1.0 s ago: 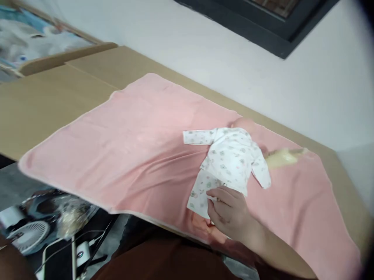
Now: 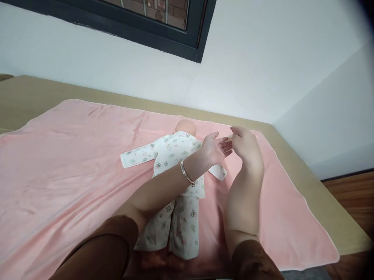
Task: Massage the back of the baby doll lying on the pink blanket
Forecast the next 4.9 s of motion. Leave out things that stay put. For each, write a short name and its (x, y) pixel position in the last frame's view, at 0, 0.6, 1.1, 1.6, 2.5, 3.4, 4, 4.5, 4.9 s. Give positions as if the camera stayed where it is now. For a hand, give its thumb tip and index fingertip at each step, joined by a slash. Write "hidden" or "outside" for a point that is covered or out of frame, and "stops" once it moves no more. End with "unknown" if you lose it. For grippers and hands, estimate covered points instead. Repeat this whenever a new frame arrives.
left hand: (219, 133)/(229, 135) (183, 132)/(204, 133) (189, 151)/(203, 150) (139, 125)/(175, 129) unknown
right hand: (236, 135)/(230, 128) (186, 140)/(183, 125) (144, 209)/(144, 152) (126, 218)/(141, 156) (158, 179)/(166, 134) (182, 144)/(179, 138) (182, 148)/(187, 138) (181, 148)/(180, 139) (185, 145)/(191, 143)

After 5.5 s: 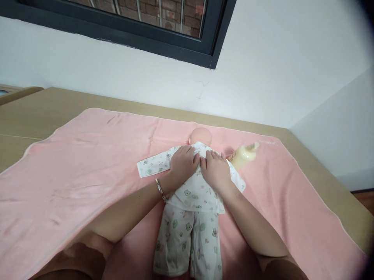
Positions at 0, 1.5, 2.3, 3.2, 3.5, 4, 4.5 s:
right hand: (203, 158)/(207, 152) (201, 158)/(206, 149) (199, 157)/(203, 146) (200, 155)/(202, 145) (202, 158)/(201, 150) (202, 156)/(202, 147) (201, 156)/(204, 147)

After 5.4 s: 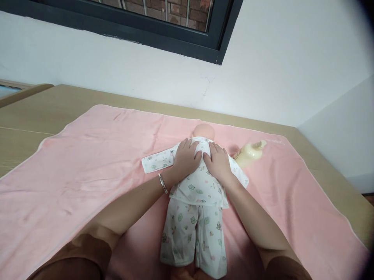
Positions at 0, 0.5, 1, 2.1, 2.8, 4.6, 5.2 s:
left hand: (199, 151)/(198, 143) (200, 151)/(199, 150) (199, 150)/(200, 146) (199, 152)/(197, 144) (197, 151)/(198, 138) (200, 155)/(202, 150) (199, 149)/(201, 144)
right hand: (205, 153)/(209, 143) (205, 155)/(208, 146) (205, 153)/(207, 143) (206, 155)/(210, 147) (205, 154)/(208, 140) (201, 163)/(199, 152) (201, 159)/(201, 148)

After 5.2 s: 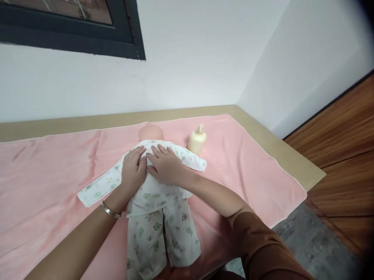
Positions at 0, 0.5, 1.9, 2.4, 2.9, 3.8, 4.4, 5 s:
left hand: (144, 157)/(147, 150) (171, 131)/(182, 132) (126, 156)/(151, 145) (102, 152)/(148, 141) (146, 169)/(159, 152) (128, 152)/(138, 147) (127, 152)/(139, 148) (146, 157)/(144, 149)
right hand: (148, 166)/(146, 155) (194, 130)/(189, 121) (121, 270)/(94, 230) (124, 248)/(111, 199) (138, 219)/(115, 188) (147, 175)/(140, 163) (146, 173)/(136, 167) (153, 156)/(160, 148)

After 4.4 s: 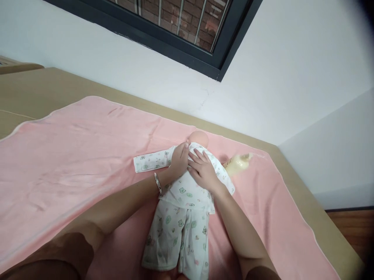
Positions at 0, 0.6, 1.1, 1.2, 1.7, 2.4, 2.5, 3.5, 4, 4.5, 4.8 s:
left hand: (186, 145)/(192, 145) (192, 155)/(192, 147) (195, 157)/(195, 155) (194, 157)/(194, 154) (194, 157)/(194, 154) (195, 158)/(195, 154) (194, 157)/(192, 150) (194, 157)/(192, 148) (194, 157)/(193, 149) (194, 157)/(194, 149) (195, 158)/(195, 154)
right hand: (190, 169)/(183, 159) (198, 157)/(204, 153) (200, 161)/(202, 154) (199, 161)/(202, 156) (200, 160)/(203, 152) (200, 160)/(203, 153) (200, 158)/(204, 151) (199, 158)/(203, 149) (199, 158)/(203, 151) (199, 158)/(203, 150) (200, 159)/(202, 153)

